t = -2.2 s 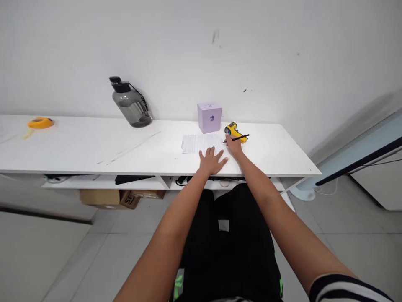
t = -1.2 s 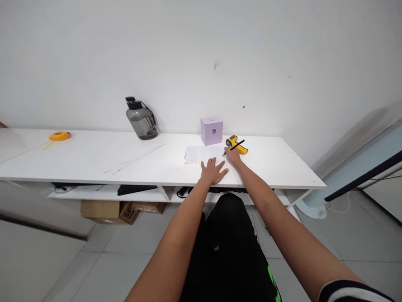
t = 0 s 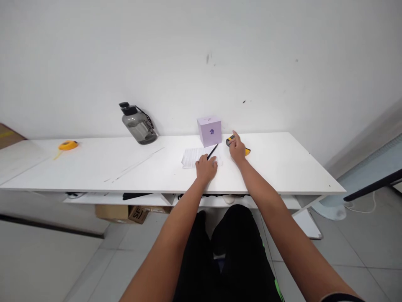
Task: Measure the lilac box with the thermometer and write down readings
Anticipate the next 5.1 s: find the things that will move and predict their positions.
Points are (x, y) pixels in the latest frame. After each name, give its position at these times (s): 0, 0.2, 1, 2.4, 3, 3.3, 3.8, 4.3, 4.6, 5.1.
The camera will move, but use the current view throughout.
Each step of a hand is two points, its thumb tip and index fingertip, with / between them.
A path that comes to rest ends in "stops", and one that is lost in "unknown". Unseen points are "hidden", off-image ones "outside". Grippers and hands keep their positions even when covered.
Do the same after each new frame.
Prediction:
yellow infrared thermometer: (235, 143) (235, 141) (219, 139) (221, 137) (234, 143) (232, 141) (228, 136) (232, 134) stops
left hand: (215, 161)/(215, 156) (216, 161)/(215, 156) (216, 162)/(214, 156) (210, 163)/(213, 158) (205, 164)/(209, 155) (205, 163)/(206, 153) (205, 163)/(207, 154) stops
right hand: (233, 142)/(235, 129) (233, 143)/(237, 135) (221, 142)/(224, 136) (222, 139)/(226, 134) (228, 147)/(234, 140) (228, 144)/(233, 138) (231, 139)/(230, 133) (233, 138)/(233, 129) (235, 138)/(233, 129) (236, 137)/(238, 129)

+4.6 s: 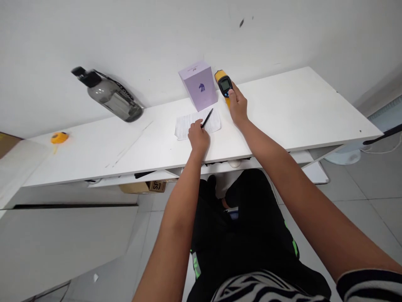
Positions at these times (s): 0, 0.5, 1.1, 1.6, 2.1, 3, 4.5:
black pen: (207, 118) (207, 118) (204, 115) (218, 118) (231, 113) stops
yellow infrared thermometer: (225, 86) (227, 87) (228, 99) (232, 102) stops
left hand: (201, 131)/(203, 120) (201, 131)/(204, 120) (195, 125)/(196, 121) (197, 120)/(202, 122) (218, 127)/(205, 122) stops
right hand: (231, 90)/(228, 78) (233, 89)/(235, 77) (223, 104)/(230, 94) (211, 109)/(215, 114) (219, 107)/(217, 115) (216, 116)/(221, 123) (217, 115)/(223, 122)

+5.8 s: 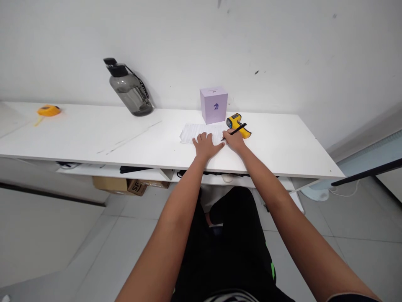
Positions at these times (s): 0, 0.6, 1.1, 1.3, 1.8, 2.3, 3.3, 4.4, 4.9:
black pen: (234, 132) (235, 131) (235, 131) (235, 131) (236, 131) (236, 131) (236, 131) (219, 137) (216, 135)
left hand: (223, 143)/(213, 136) (224, 143)/(213, 136) (224, 143)/(212, 136) (224, 143)/(212, 136) (224, 143)/(212, 136) (224, 143)/(212, 136) (224, 143)/(213, 136) (209, 140)/(211, 134) (207, 136)/(208, 132)
right hand: (224, 132)/(228, 138) (225, 133)/(228, 138) (224, 132)/(227, 139) (225, 132)/(227, 138) (226, 131)/(228, 137) (226, 131)/(228, 137) (226, 132)/(229, 137) (225, 134)/(221, 130) (224, 133)/(222, 127)

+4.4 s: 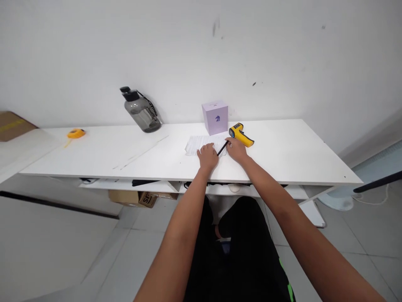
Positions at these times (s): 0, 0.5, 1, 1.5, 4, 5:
black pen: (222, 148) (219, 145) (215, 139) (217, 139) (212, 141) (218, 142)
left hand: (213, 150)/(215, 145) (211, 147)/(212, 143) (212, 146)/(202, 139) (212, 147)/(206, 141) (216, 148)/(204, 140) (209, 147)/(210, 147)
right hand: (228, 144)/(224, 140) (228, 143)/(225, 137) (230, 137)/(227, 134) (236, 136)/(241, 129) unknown

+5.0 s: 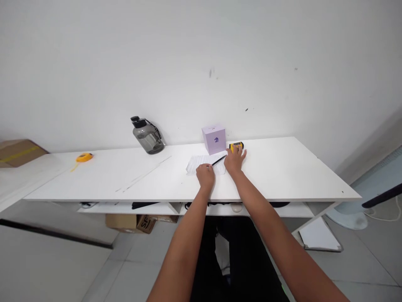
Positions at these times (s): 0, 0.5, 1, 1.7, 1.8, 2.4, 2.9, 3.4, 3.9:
black pen: (219, 160) (214, 160) (225, 161) (236, 163) (235, 161) stops
left hand: (210, 166)/(211, 166) (202, 160)/(210, 165) (216, 160)/(215, 163) (226, 172)/(219, 165) (226, 172)/(219, 165) (226, 171)/(219, 166) (226, 172)/(222, 169) stops
right hand: (229, 157)/(227, 151) (219, 157)/(218, 156) (231, 158)/(231, 147) (225, 159)/(225, 163) (225, 159)/(226, 166) (224, 162)/(227, 169) stops

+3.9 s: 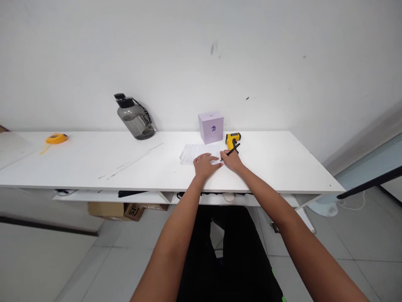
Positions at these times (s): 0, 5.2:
left hand: (221, 163)/(217, 159) (206, 153)/(202, 147)

